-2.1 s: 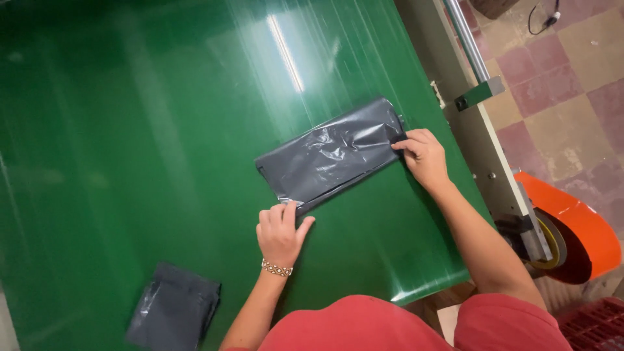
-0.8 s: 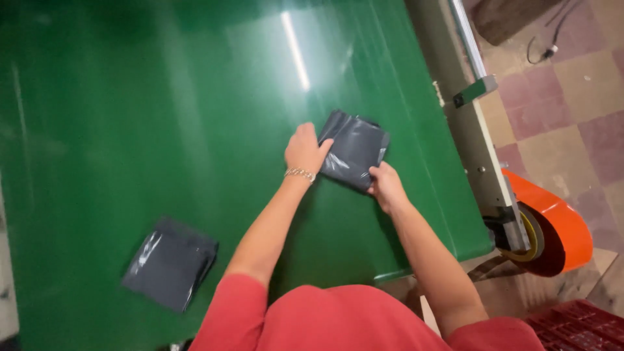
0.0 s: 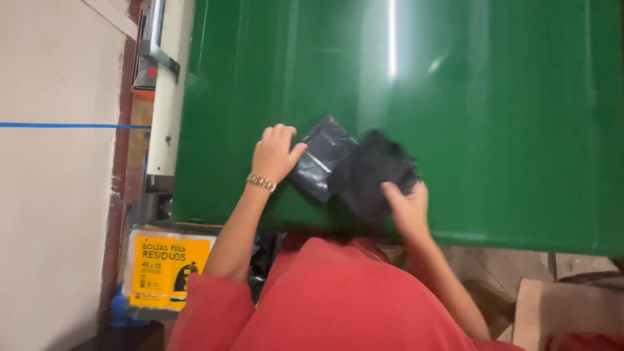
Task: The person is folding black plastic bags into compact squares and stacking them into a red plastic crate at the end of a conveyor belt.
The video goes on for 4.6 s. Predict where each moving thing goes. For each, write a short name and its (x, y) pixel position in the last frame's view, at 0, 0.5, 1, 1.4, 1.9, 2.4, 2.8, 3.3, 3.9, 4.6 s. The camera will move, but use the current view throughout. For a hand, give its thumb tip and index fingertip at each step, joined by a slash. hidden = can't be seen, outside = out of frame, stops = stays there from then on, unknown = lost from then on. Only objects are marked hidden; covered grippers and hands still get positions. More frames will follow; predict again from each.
black plastic bag: (375, 177) (330, 146) (333, 164) (328, 251) outside (431, 309) (422, 300) (391, 211) (385, 208) (375, 207)
left hand: (304, 147)/(293, 134) (314, 117)/(316, 116) (330, 146)/(316, 128) (328, 225)/(324, 214) (418, 346)/(424, 324) (408, 281)/(404, 258) (420, 231)/(420, 225) (389, 177)/(393, 150) (347, 184)/(371, 219) (361, 200)/(348, 171)
right hand: (381, 183)/(386, 176) (345, 151)/(353, 146) (343, 160)/(353, 151) (343, 231)/(367, 211) (414, 347)/(416, 340) (439, 343)/(446, 337) (378, 343)/(380, 323) (366, 269)/(367, 262) (370, 247)/(374, 236) (374, 180)/(381, 164)

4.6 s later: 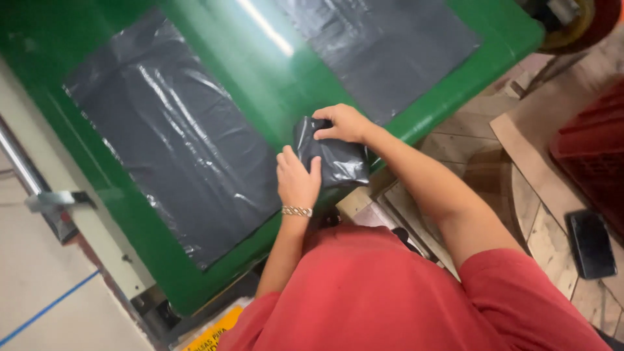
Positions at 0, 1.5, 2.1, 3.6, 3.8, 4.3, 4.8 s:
black plastic bag: (333, 156) outside outside hidden hidden hidden hidden
black plastic bag: (385, 47) (385, 47) (385, 47) outside outside (339, 22) (327, 19)
left hand: (317, 160)/(288, 147) outside (525, 176)/(519, 169) (381, 96)/(376, 99) (365, 99)/(365, 90) (282, 16)/(272, 12) outside/(243, 3)
right hand: (315, 136)/(311, 119) outside outside outside (459, 5)/outside outside outside

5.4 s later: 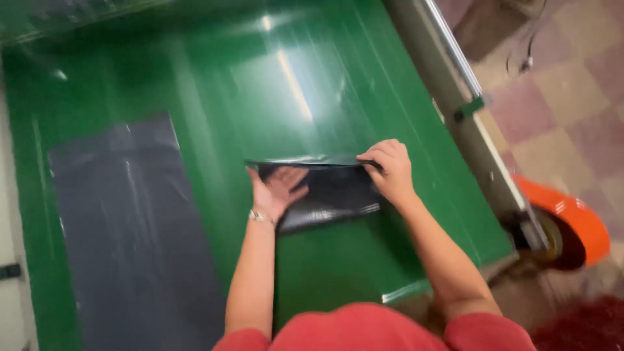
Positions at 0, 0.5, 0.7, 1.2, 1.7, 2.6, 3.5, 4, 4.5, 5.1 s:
black plastic bag: (322, 193) (325, 199) (333, 205) (334, 201) (344, 212) stops
black plastic bag: (135, 239) (135, 239) (135, 239) (135, 239) (135, 239) (135, 239) (140, 255) (170, 245) (185, 222) (168, 234)
left hand: (248, 167)/(288, 170) (277, 204)/(254, 187) (331, 202)/(325, 180) (294, 235)/(288, 237) (306, 191)/(313, 203) outside/(193, 343) outside (65, 272)/(61, 266) (84, 200)/(76, 201) (37, 249)/(103, 233)
right hand: (364, 162)/(361, 160) (371, 218)/(369, 208) (322, 207)/(322, 180) (329, 220)/(326, 192) (356, 227)/(348, 223) (232, 314)/(222, 298) outside/(192, 344) (201, 231)/(206, 230) (194, 173)/(203, 166) (155, 211)/(145, 206)

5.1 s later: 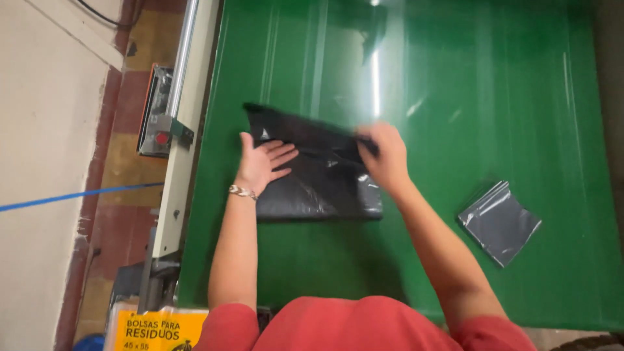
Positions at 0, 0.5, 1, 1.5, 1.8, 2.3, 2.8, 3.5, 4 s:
black plastic bag: (314, 168) (310, 187) (328, 212) (331, 195) (364, 208) (491, 213) (480, 219) outside outside
left hand: (243, 129)/(283, 142) (272, 218)/(257, 187) (325, 244)/(314, 242) (330, 191)/(311, 178) (375, 214)/(363, 210) (506, 201)/(486, 195) (497, 210)/(490, 201) outside outside
right hand: (359, 144)/(359, 135) (362, 210)/(357, 210) (312, 261)/(309, 253) (346, 209)/(342, 204) (380, 228)/(382, 218) (534, 231)/(568, 226) (514, 235)/(550, 223) outside outside

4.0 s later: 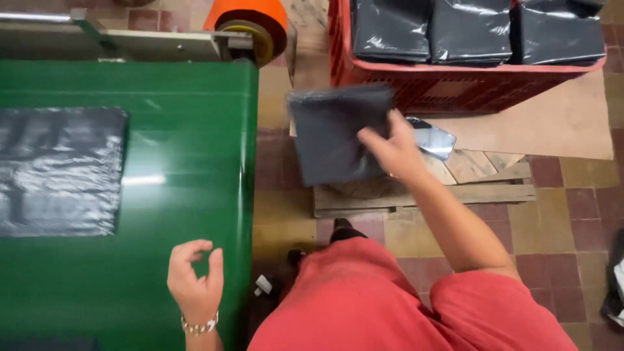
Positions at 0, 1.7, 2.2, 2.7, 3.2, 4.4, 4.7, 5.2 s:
black plastic bag: (341, 134) (373, 20) (376, 22) (371, 24) (369, 29) hidden hidden hidden
left hand: (215, 249)/(206, 245) (345, 58)/(342, 55) (359, 8)/(346, 8) (355, 26)/(350, 34) (392, 58)/(377, 66) outside outside outside
right hand: (362, 130)/(368, 115) (381, 12)/(381, 23) (390, 22)/(395, 38) (391, 12)/(395, 18) (380, 24)/(355, 13) (178, 320)/(158, 323) (170, 334)/(158, 331) (180, 328)/(188, 311)

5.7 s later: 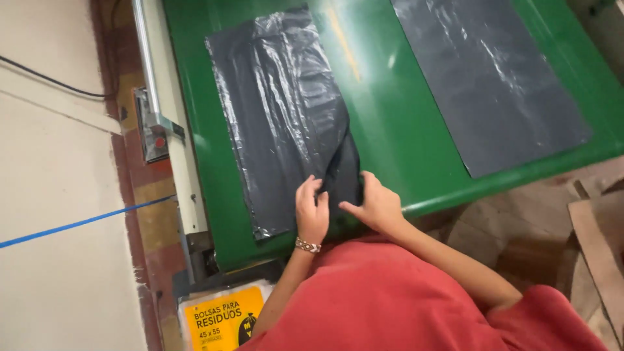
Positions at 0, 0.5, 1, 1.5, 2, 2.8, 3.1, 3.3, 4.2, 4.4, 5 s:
black plastic bag: (283, 122) (282, 124) (286, 114) (295, 120) (290, 106) (285, 102) (292, 124) (290, 122) (324, 138) (321, 131) (331, 131)
black plastic bag: (489, 73) (489, 73) (489, 73) (489, 73) (489, 73) (489, 73) (489, 73) (489, 73) (489, 73) (489, 73) (461, 64)
left hand: (323, 192)/(322, 185) (335, 196)/(338, 192) (280, 216)/(286, 208) (259, 178)/(258, 171) (231, 80)/(226, 80) (215, 93)/(256, 100) (217, 128)/(237, 125) (262, 158)/(245, 141) (302, 130)/(290, 139) (295, 128)/(284, 127) (505, 188)/(492, 150)
right hand: (344, 203)/(362, 174) (375, 195)/(370, 160) (357, 177)/(358, 178) (377, 159)/(377, 149) (325, 60)/(335, 54) (316, 72)/(313, 64) (341, 134)/(332, 127) (341, 138)/(333, 132) (340, 150)/(340, 149) (393, 144)/(388, 139) (555, 119)/(563, 121)

